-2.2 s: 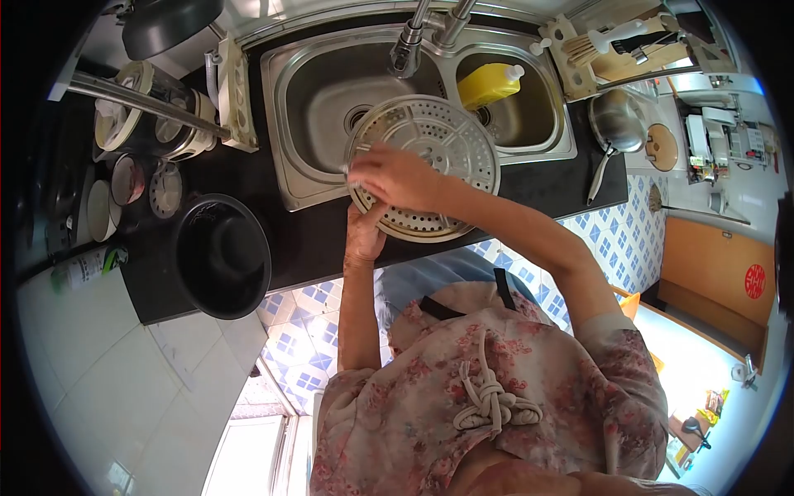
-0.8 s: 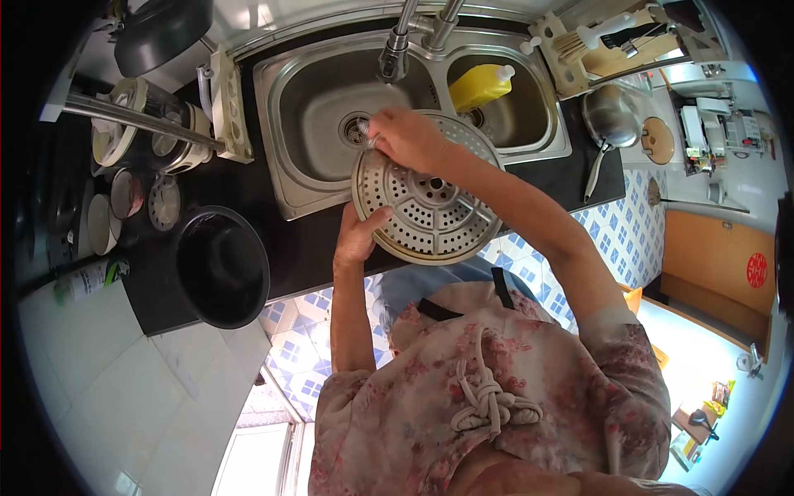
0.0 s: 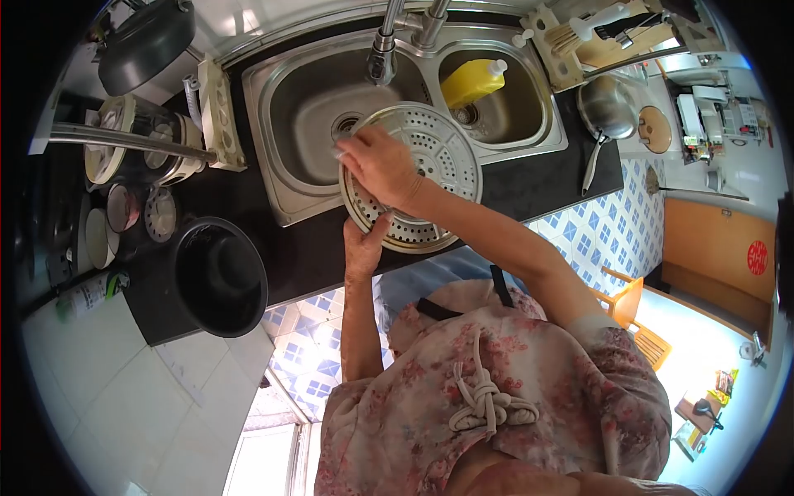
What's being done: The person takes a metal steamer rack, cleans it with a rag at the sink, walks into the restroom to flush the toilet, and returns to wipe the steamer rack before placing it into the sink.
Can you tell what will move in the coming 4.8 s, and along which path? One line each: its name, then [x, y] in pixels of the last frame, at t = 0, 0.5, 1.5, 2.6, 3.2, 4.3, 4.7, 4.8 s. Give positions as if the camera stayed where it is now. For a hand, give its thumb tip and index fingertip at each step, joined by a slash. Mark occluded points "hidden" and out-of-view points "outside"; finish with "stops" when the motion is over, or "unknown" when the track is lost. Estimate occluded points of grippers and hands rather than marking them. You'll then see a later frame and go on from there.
small silvery gray rag: [340, 150] [327, 149] [378, 117] [367, 124] [345, 148] [348, 162] [377, 125] [352, 152]
left hand: [386, 216]/[385, 206] [379, 218]/[377, 209] [357, 205]/[350, 185] [373, 205]/[366, 187] [369, 205]/[364, 184] [374, 206]/[368, 187] stops
right hand: [347, 155]/[347, 144] [332, 157]/[332, 150] [387, 121]/[381, 109] [378, 127]/[370, 123] [361, 154]/[352, 149] [360, 156]/[352, 155] [382, 123]/[374, 122] [366, 150]/[357, 149]

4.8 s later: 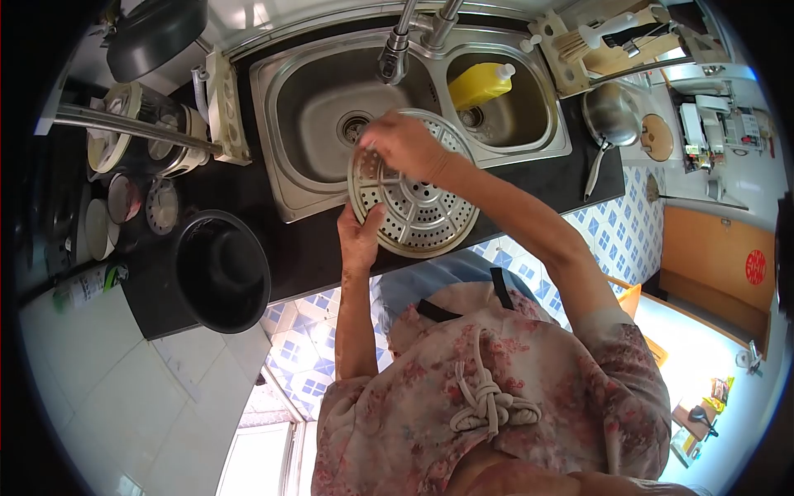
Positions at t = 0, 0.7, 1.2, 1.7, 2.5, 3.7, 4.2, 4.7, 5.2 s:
small silvery gray rag: [361, 149] [347, 167] [346, 168] [353, 149] [396, 101] [374, 125] [379, 121] [363, 154] [362, 163]
left hand: [380, 207]/[376, 189] [381, 198]/[377, 177] [383, 202]/[374, 182] [384, 205]/[375, 186] [368, 195]/[367, 183] [383, 197]/[379, 182] [385, 192]/[378, 175] [389, 199]/[383, 181] [392, 199]/[388, 183]
right hand: [375, 148]/[367, 146] [357, 167]/[345, 163] [356, 168]/[347, 163] [362, 153]/[353, 147] [398, 105]/[398, 92] [374, 127]/[374, 119] [388, 125]/[384, 116] [379, 166]/[373, 164] [382, 169]/[370, 167]

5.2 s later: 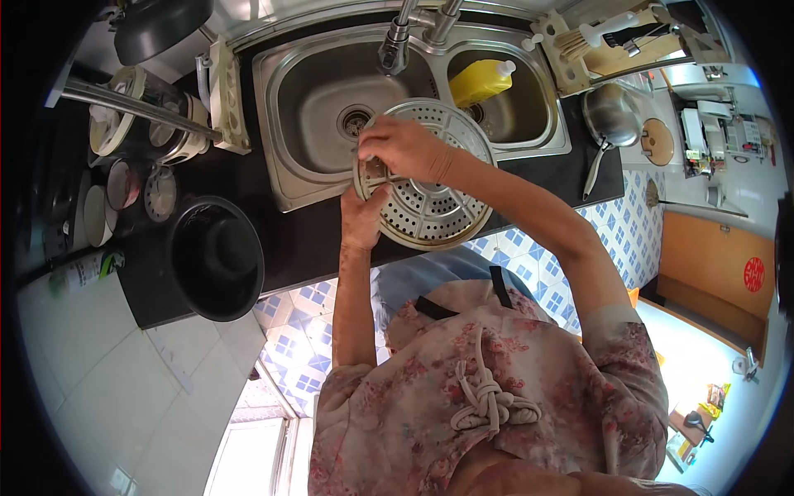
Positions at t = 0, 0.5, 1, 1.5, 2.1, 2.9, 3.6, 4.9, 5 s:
round perforated metal steamer rack: [426, 174] [425, 175] [423, 178] [420, 178] [406, 201] [391, 233] [394, 222] [394, 251] [392, 277]
small silvery gray rag: [360, 151] [358, 155] [366, 147] [375, 122] [346, 184] [319, 190] [340, 163] [357, 269] [376, 320]
left hand: [388, 189]/[385, 173] [385, 188]/[382, 173] [383, 190]/[383, 175] [380, 188]/[380, 173] [378, 195]/[376, 177] [354, 226]/[347, 206] [359, 216]/[351, 198] [360, 279]/[357, 265] [365, 308]/[363, 295]
right hand: [379, 158]/[367, 156] [380, 156]/[367, 157] [384, 148]/[371, 148] [388, 124]/[376, 124] [358, 178]/[339, 176] [329, 181]/[311, 184] [346, 151]/[330, 147] [387, 276]/[358, 266] [393, 321]/[359, 315]

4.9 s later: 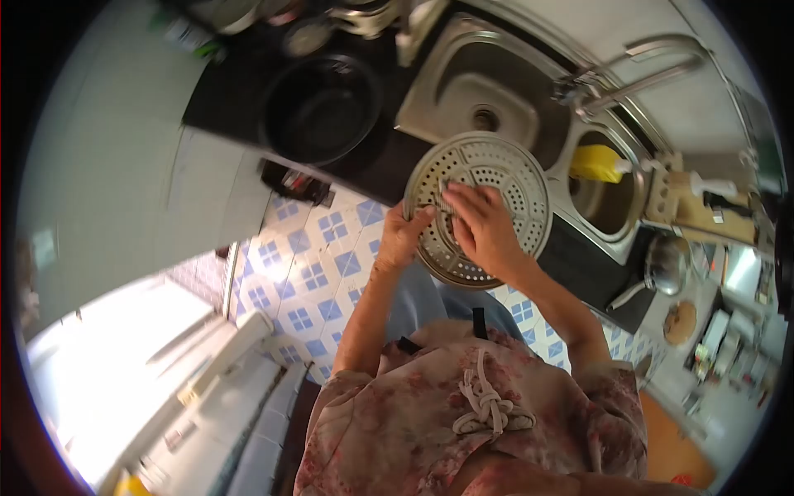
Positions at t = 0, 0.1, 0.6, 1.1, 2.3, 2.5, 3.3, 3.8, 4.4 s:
round perforated metal steamer rack: [478, 210] [458, 230] [309, 298] [199, 350] [141, 354] [135, 347] [100, 284] [85, 244] [81, 208]
small silvery gray rag: [445, 195] [423, 249] [313, 322] [207, 366] [145, 360] [138, 353] [100, 289] [85, 250] [81, 212]
left hand: [434, 209]/[437, 199] [414, 237]/[418, 228] [294, 326]/[291, 316] [205, 374]/[204, 372] [144, 373]/[148, 371] [137, 366]/[140, 365] [97, 299]/[100, 297] [81, 259]/[85, 257] [75, 219]/[79, 219]
right hand: [461, 222]/[452, 191] [432, 263]/[418, 231] [296, 307]/[279, 302] [226, 295]/[223, 292] [149, 293]/[150, 291] [142, 280]/[144, 279] [141, 216]/[145, 214] [120, 183]/[124, 182] [106, 110]/[112, 109]

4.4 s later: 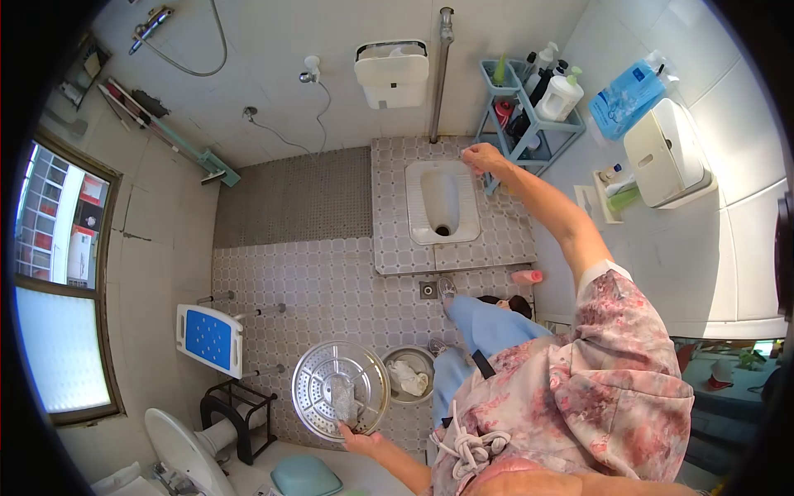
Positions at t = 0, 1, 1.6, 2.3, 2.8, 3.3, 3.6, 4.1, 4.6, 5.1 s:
round perforated metal steamer rack: [340, 391] hidden hidden hidden [308, 302] [308, 298] [301, 289] [302, 221] [308, 192] [311, 191]
small silvery gray rag: [344, 401] hidden hidden hidden [305, 309] [306, 306] [300, 297] [297, 227] [301, 198] [304, 198]
right hand: [461, 152]/[463, 157] [440, 45]/[461, 38] [441, 44]/[454, 43] [442, 45]/[455, 43] [443, 46]/[456, 41] [444, 46]/[456, 40] [443, 55]/[458, 51] [524, 313]/[527, 316] [507, 334]/[505, 337] [510, 344]/[510, 345]

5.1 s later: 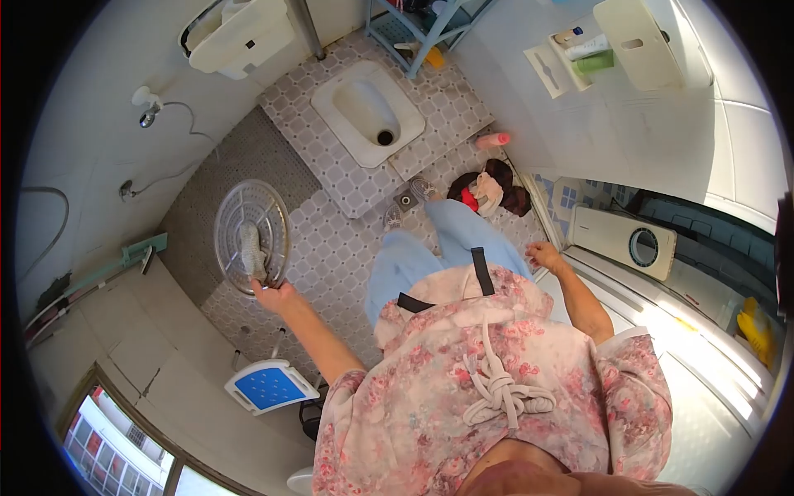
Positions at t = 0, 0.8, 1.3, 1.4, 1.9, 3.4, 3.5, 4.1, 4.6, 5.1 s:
round perforated metal steamer rack: [251, 238] [338, 162] [525, 195] [563, 212] [640, 253] [684, 104] [687, 102] [675, 59] [657, 21] [635, 1]
small silvery gray rag: [252, 252] [328, 175] [516, 198] [556, 215] [637, 254] [688, 110] [692, 106] [687, 60] [665, 12] outside
left hand: [248, 277]/[251, 269] [306, 185]/[305, 178] [504, 190]/[498, 179] [550, 205]/[545, 194] [637, 242]/[635, 233] [684, 101]/[678, 97] [686, 98]/[681, 94] [675, 57]/[670, 53] [657, 20]/[652, 16] [644, 5]/[634, 1]
right hand: [527, 250]/[525, 247] [520, 301]/[517, 301] [563, 289]/[561, 287] [574, 283]/[571, 280] [601, 288]/[599, 284] [688, 113]/[689, 106] [691, 108]/[692, 103] [688, 62]/[687, 58] [666, 13]/[664, 10] outside

